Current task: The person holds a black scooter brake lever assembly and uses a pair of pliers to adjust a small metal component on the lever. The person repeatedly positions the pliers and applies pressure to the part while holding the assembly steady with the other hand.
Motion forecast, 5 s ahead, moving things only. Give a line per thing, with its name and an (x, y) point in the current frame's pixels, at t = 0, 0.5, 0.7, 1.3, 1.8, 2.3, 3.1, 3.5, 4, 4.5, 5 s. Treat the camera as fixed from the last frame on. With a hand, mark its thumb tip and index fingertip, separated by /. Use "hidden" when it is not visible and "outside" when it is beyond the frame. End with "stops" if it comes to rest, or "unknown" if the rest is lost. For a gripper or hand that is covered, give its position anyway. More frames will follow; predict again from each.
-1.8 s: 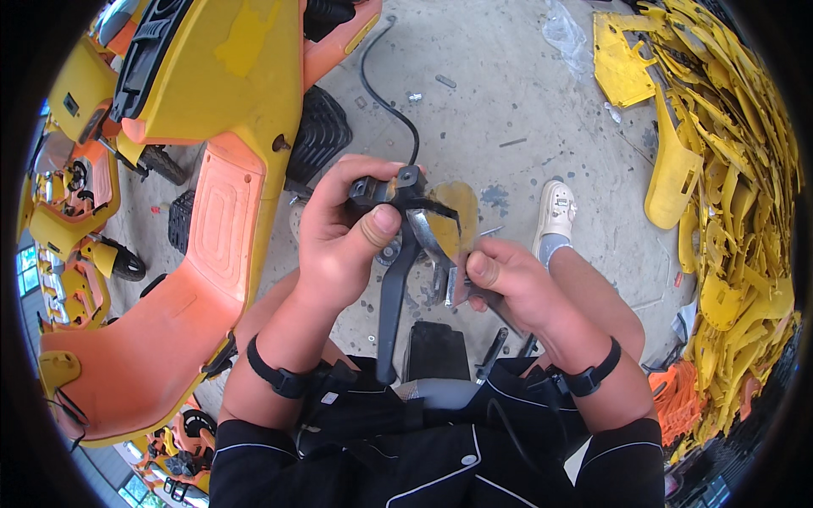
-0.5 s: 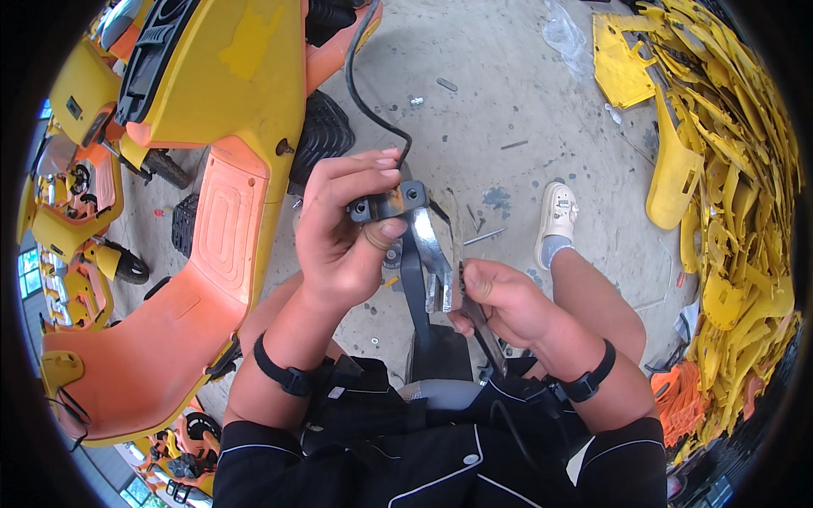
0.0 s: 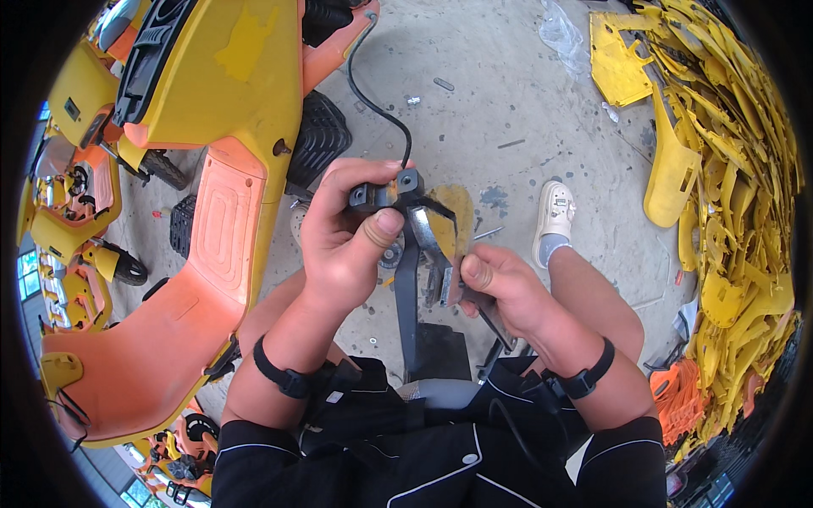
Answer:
black brake lever assembly with cable: (406, 210) (405, 234) (405, 220) (387, 226) (394, 226) (397, 223) (413, 248) (397, 234) (402, 230) (410, 228) (417, 232)
large silver metal pliers: (455, 260) (484, 237) (475, 243) (449, 274) (450, 278) (462, 274) (493, 250) (469, 264) (446, 282) (454, 278) (478, 260)
left hand: (401, 214)/(393, 170) (396, 212)/(413, 191) (394, 215)/(402, 181) (377, 240)/(377, 186) (387, 242)/(384, 185) (390, 234)/(394, 183) (399, 240)/(421, 209) (388, 236)/(392, 187) (402, 235)/(385, 190) (409, 231)/(395, 187) (411, 238)/(406, 192)
right hand: (466, 255)/(438, 274) (480, 258)/(474, 248) (482, 252)/(469, 253) (460, 271)/(431, 283) (471, 271)/(432, 287) (477, 270)/(442, 283) (501, 264)/(485, 255) (481, 266)/(451, 270) (467, 280)/(432, 300) (479, 275)/(442, 297) (491, 265)/(464, 271)

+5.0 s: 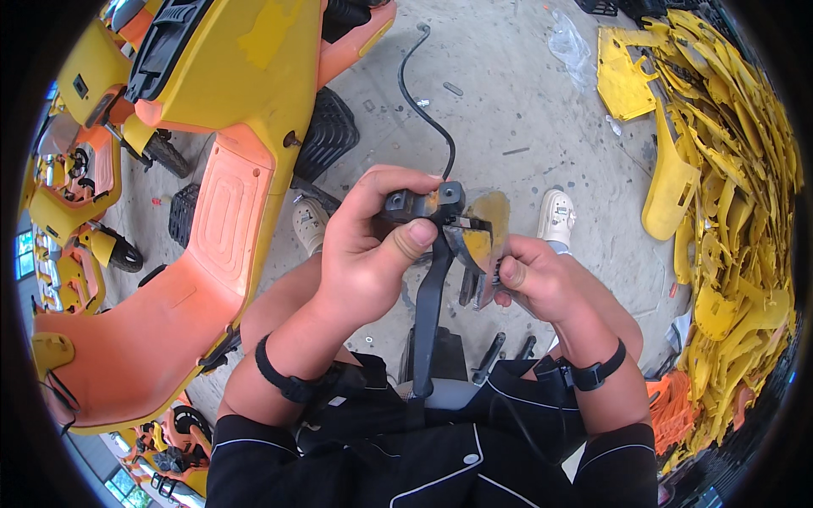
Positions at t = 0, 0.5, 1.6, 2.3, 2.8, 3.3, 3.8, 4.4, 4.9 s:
black brake lever assembly with cable: (440, 224) (433, 237) (430, 219) (434, 213) (419, 230) (415, 233) (402, 219) (411, 204) (428, 208)
large silver metal pliers: (490, 257) (501, 251) (461, 277) (470, 276) (483, 261) (478, 262) (453, 275) (455, 263) (459, 266)
left hand: (435, 228)/(430, 185) (424, 234)/(434, 202) (430, 227)/(419, 182) (430, 224)/(420, 178) (412, 224)/(420, 192) (404, 230)/(410, 193) (395, 228)/(391, 181) (409, 212)/(399, 168) (426, 220)/(413, 172)
right hand: (505, 262)/(474, 268) (508, 261)/(492, 256) (487, 274)/(446, 310) (496, 270)/(457, 298) (494, 267)/(477, 274) (492, 264)/(469, 270) (474, 273)/(437, 285) (477, 265)/(452, 295) (478, 260)/(443, 294)

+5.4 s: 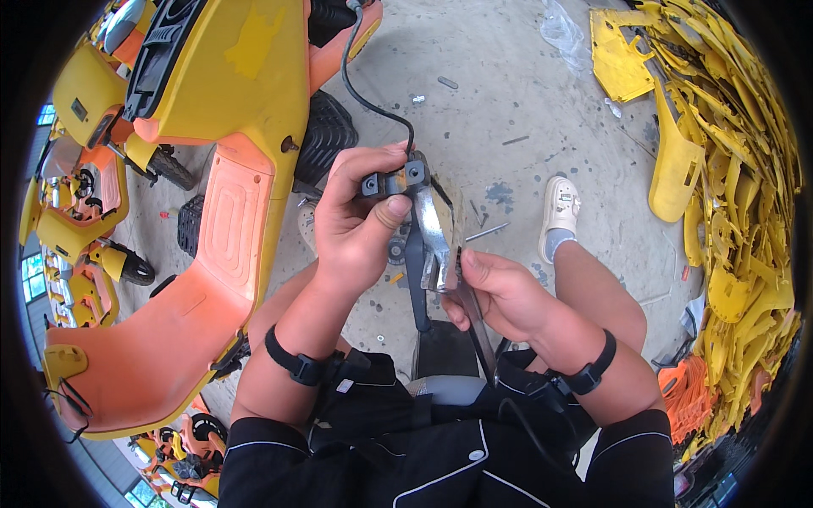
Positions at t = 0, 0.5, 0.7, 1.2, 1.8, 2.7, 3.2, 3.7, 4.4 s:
black brake lever assembly with cable: (410, 193) (405, 191) (407, 190) (407, 221) (406, 218) (404, 217) (402, 218) (398, 212) (411, 234)
large silver metal pliers: (448, 250) (452, 249) (456, 247) (467, 256) (470, 255) (452, 271) (463, 262) (458, 264) (491, 245)
left hand: (408, 200)/(397, 159) (403, 198)/(393, 159) (402, 200)/(395, 162) (399, 214)/(403, 180) (399, 225)/(398, 179) (403, 224)/(386, 178) (396, 227)/(391, 180) (394, 221)/(390, 175) (399, 229)/(412, 193)
right hand: (469, 242)/(439, 280) (474, 241)/(445, 283) (479, 242)/(453, 281) (481, 259)/(460, 275) (484, 255)/(453, 259) (476, 263)/(444, 294) (476, 259)/(455, 279) (475, 254)/(449, 279) (498, 253)/(489, 254)

